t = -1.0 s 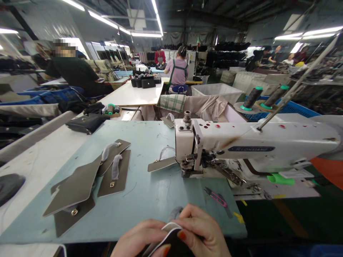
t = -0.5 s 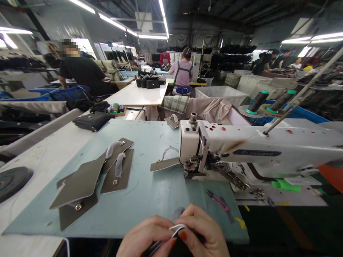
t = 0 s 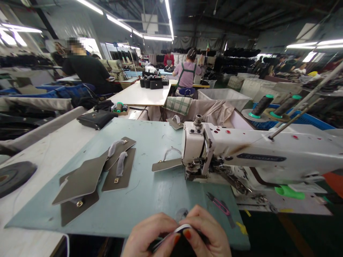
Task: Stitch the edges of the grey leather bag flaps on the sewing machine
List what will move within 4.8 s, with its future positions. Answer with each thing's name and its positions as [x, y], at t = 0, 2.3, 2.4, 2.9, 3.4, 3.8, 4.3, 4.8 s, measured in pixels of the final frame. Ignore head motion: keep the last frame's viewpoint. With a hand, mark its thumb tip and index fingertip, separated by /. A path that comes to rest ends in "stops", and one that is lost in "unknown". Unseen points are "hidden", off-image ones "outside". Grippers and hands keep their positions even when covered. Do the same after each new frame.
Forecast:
grey leather bag flap with wrapped handle: [180, 238] [156, 226] [154, 213] [170, 163] [175, 158] [175, 163] [174, 162] [172, 160]
left hand: [177, 236]/[183, 239] [142, 230]/[153, 219] [147, 218]/[151, 204] [168, 161]/[168, 158] [172, 155]/[173, 152] [173, 165]/[176, 167] [177, 170]/[177, 178] [176, 168]/[175, 176]
right hand: [186, 232]/[177, 228] [172, 239]/[165, 230] [173, 231]/[167, 225] [186, 180]/[183, 191] [187, 176]/[183, 186] [186, 177]/[181, 185] [186, 177]/[180, 184] [186, 174]/[180, 182]

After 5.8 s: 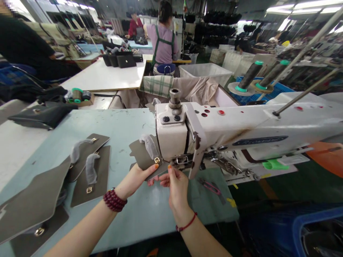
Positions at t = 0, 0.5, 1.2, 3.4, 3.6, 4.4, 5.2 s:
grey leather bag flap with wrapped handle: [148, 156] [144, 168] [154, 191] [155, 188] [154, 186] [138, 185] [140, 180]
pink and black thread snips: [211, 188] [211, 188] [211, 188] [200, 183] [206, 184] stops
left hand: [158, 166]/[158, 171] [162, 173]/[161, 181] [180, 191]/[187, 208] [153, 182]/[157, 187] unknown
right hand: [170, 166]/[163, 176] [171, 166]/[167, 181] [181, 171]/[184, 184] [200, 184]/[197, 178] [186, 181]/[181, 176] [176, 177]/[172, 183] [176, 169]/[172, 180]

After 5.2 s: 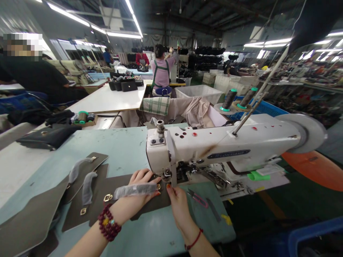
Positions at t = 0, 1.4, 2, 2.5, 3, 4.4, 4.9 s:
grey leather bag flap with wrapped handle: [134, 196] [133, 197] [133, 196] [135, 188] [138, 183] [139, 191] [139, 194]
left hand: [157, 189]/[160, 181] [159, 191]/[160, 181] [160, 191]/[161, 182] [160, 182]/[157, 182] [157, 174]/[152, 180] [162, 184]/[162, 195] [163, 183]/[159, 196]
right hand: [168, 184]/[165, 196] [169, 196]/[164, 203] [168, 196]/[164, 206] [168, 188]/[164, 200] [167, 180]/[164, 193] stops

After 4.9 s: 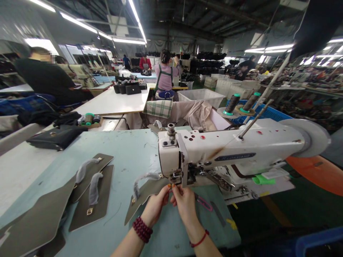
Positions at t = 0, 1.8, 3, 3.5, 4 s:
grey leather bag flap with wrapped handle: [146, 194] [152, 205] [161, 221] [174, 218] [168, 226]
left hand: [169, 184]/[165, 197] [170, 182]/[174, 197] [172, 182]/[175, 181] [161, 182]/[165, 178] [171, 202]/[173, 194]
right hand: [173, 183]/[172, 195] [177, 195]/[176, 207] [170, 189]/[168, 198] [174, 191]/[179, 202] [176, 211]/[173, 221]

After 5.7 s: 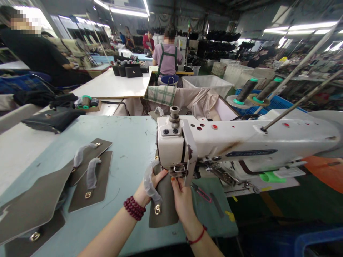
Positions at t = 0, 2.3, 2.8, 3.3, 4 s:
grey leather bag flap with wrapped handle: [162, 193] [153, 176] [153, 175] [153, 178] [162, 184]
right hand: [174, 178]/[169, 182] [172, 175]/[165, 180] [172, 178]/[165, 182] [170, 189]/[165, 193] [171, 182]/[169, 188]

